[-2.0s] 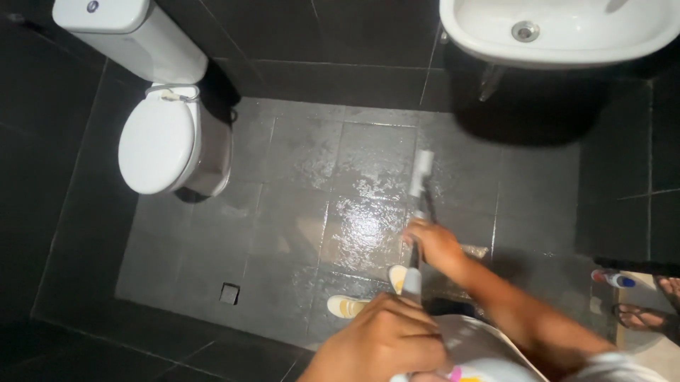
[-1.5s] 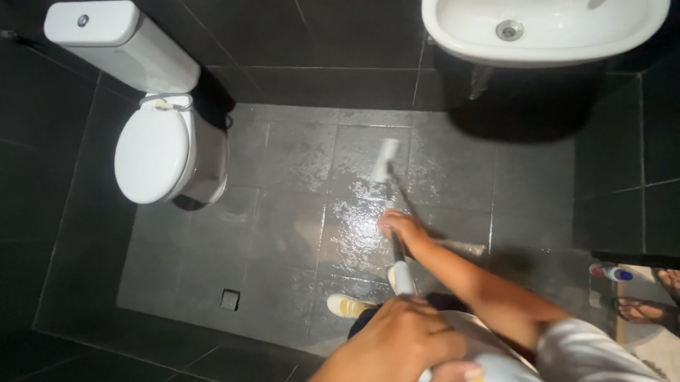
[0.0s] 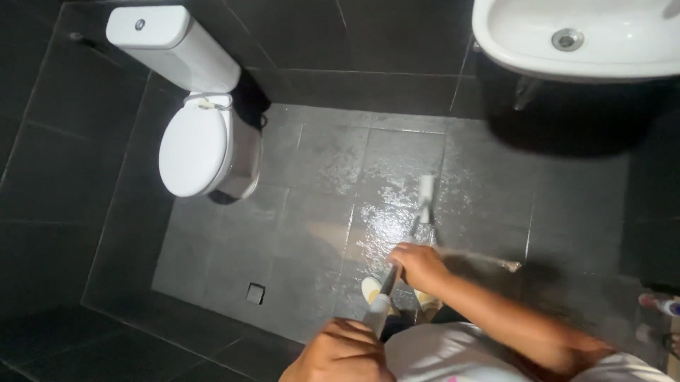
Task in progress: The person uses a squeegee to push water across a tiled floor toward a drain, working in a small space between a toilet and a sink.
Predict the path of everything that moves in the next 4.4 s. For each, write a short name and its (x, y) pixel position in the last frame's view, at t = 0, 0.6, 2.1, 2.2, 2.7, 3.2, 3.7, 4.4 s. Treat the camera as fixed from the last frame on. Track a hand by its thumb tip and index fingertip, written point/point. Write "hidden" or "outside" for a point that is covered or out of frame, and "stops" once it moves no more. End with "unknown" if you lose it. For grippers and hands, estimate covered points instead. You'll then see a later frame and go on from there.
long-handled white and gray squeegee: (411, 236) (390, 214) (366, 226) (375, 240) (325, 206) (346, 208) (346, 203) (401, 146)
left hand: outside/(381, 375) (433, 375)/(431, 364) (390, 378)/(378, 369) outside (373, 297)/(360, 300) (263, 313)/(282, 293) (252, 267)/(257, 265) (410, 217)/(394, 208)
right hand: (402, 262)/(392, 259) (383, 234)/(376, 230) (368, 266)/(361, 258) (364, 282)/(367, 274) (326, 237)/(341, 234) (331, 234)/(346, 237) (339, 229)/(352, 235) (379, 194)/(395, 195)

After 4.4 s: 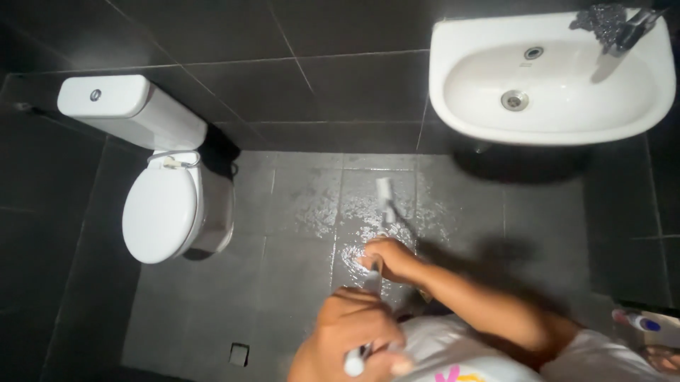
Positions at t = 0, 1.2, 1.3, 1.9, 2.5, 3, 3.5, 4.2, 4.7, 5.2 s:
long-handled white and gray squeegee: (382, 231) (455, 181) (429, 178) (460, 176) (401, 192) (388, 192) (391, 270) outside outside outside
left hand: (406, 363)/(387, 347) (452, 256)/(453, 251) (451, 249)/(449, 248) (478, 276)/(464, 268) (457, 304)/(440, 294) (478, 305)/(461, 281) outside outside outside outside
right hand: (363, 263)/(379, 263) (427, 225)/(418, 226) (406, 221)/(399, 221) (425, 216)/(419, 216) (373, 232)/(376, 234) (371, 229)/(375, 234) (373, 301)/(372, 302) outside (356, 371)/(350, 376) outside

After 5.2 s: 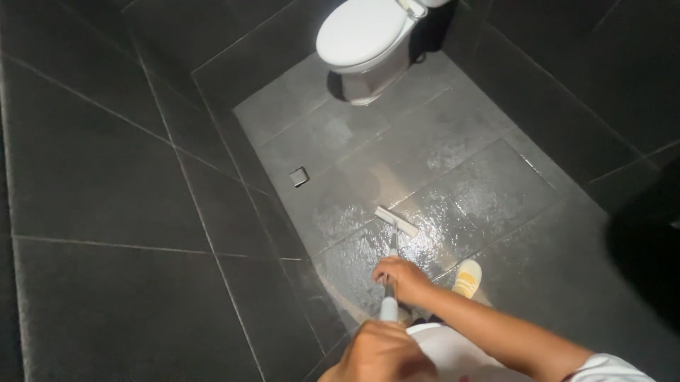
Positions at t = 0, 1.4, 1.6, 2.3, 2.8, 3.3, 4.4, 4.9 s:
long-handled white and gray squeegee: (393, 250) (349, 233) (353, 259) (322, 261) (333, 207) (395, 152) (461, 135) (424, 101)
left hand: (419, 375)/(416, 366) (458, 314)/(439, 298) (467, 328)/(447, 313) (371, 360)/(358, 340) (353, 262)/(354, 266) (435, 211)/(433, 210) (438, 135)/(445, 151) (377, 86)/(395, 105)
right hand: (383, 281)/(378, 280) (375, 256)/(368, 264) (381, 281)/(372, 291) (345, 286)/(337, 289) (348, 233)/(344, 235) (399, 186)/(393, 185) (425, 184)/(420, 180) (390, 152)/(397, 152)

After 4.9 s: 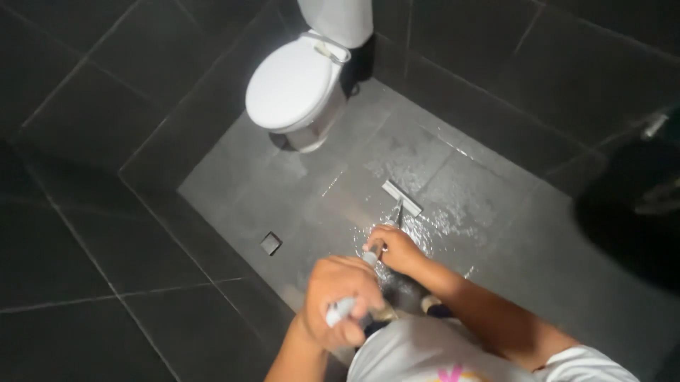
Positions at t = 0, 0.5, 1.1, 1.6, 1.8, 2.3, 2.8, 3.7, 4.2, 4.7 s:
long-handled white and gray squeegee: (391, 221) (414, 202) (437, 174) (467, 116) (455, 98) (422, 109) (401, 95) (357, 141) (329, 174) (308, 244)
left hand: (358, 340)/(377, 306) (399, 317)/(388, 301) (403, 259)/(416, 246) (461, 161)/(460, 163) (464, 124)/(459, 139) (444, 129)/(443, 133) (443, 134)/(437, 136) (386, 190)/(388, 188) (375, 237)/(363, 234) (338, 347)/(329, 337)
right hand: (365, 249)/(372, 245) (392, 220)/(399, 222) (403, 200)/(412, 204) (425, 160)/(437, 165) (417, 142)/(427, 145) (388, 168)/(401, 168) (380, 142)/(390, 141) (347, 190)/(356, 188) (331, 211)/(340, 207) (323, 282)/(329, 275)

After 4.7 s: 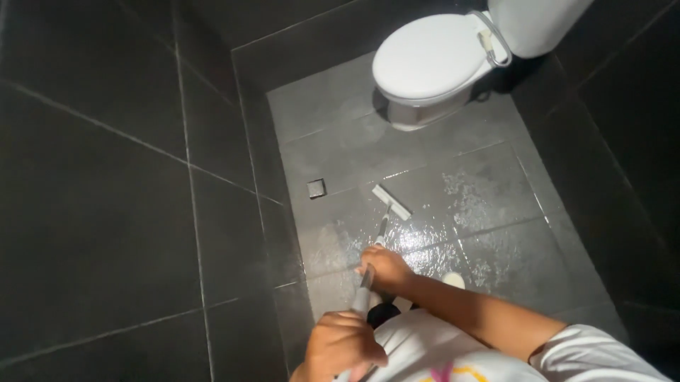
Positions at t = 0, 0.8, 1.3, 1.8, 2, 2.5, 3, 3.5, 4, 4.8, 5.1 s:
long-handled white and gray squeegee: (379, 240) (301, 281) (300, 241) (290, 229) (292, 220) (309, 155) (314, 145) (318, 132) (322, 106) (317, 77) (334, 110)
left hand: (379, 375)/(374, 359) outside (321, 364)/(314, 352) (250, 305)/(257, 303) (235, 272)/(241, 278) (297, 206)/(297, 209) (309, 198)/(312, 187) (315, 176)/(310, 178) (330, 132)/(327, 138) (346, 55)/(328, 71) (331, 115)/(320, 129)
right hand: (360, 272)/(369, 269) (314, 304)/(316, 302) (322, 256)/(316, 254) (306, 236)/(306, 237) (305, 234)/(303, 234) (324, 185)/(319, 185) (341, 185)/(329, 185) (338, 173)/(329, 171) (337, 140)/(329, 138) (342, 117)/(338, 122) (348, 152)/(342, 153)

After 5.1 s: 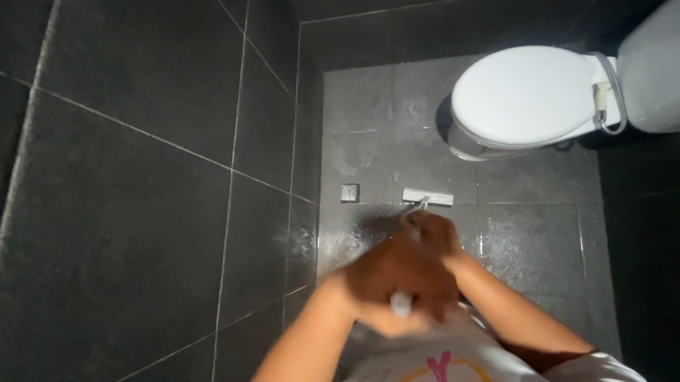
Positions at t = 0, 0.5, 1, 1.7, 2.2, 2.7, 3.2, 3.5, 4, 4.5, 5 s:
long-handled white and gray squeegee: (423, 207) (416, 174) (376, 179) (350, 187) (327, 225) (314, 207) (301, 191) (271, 207) (307, 137) (329, 102) (345, 98)
left hand: (451, 315)/(426, 315) (435, 273)/(429, 271) (404, 285)/(392, 283) (330, 266)/(332, 264) (291, 344)/(289, 341) (287, 309)/(291, 304) (291, 284)/(281, 291) (217, 294)/(207, 295) (295, 194)/(291, 196) (312, 156)/(311, 157) (309, 138)/(308, 135)
right hand: (414, 227)/(406, 223) (405, 193)/(402, 191) (372, 207)/(370, 196) (362, 211)/(348, 205) (341, 249)/(336, 240) (334, 220)/(333, 220) (328, 211)/(319, 204) (298, 234)/(292, 227) (331, 171)/(321, 161) (342, 146)/(337, 139) (360, 149)/(350, 144)

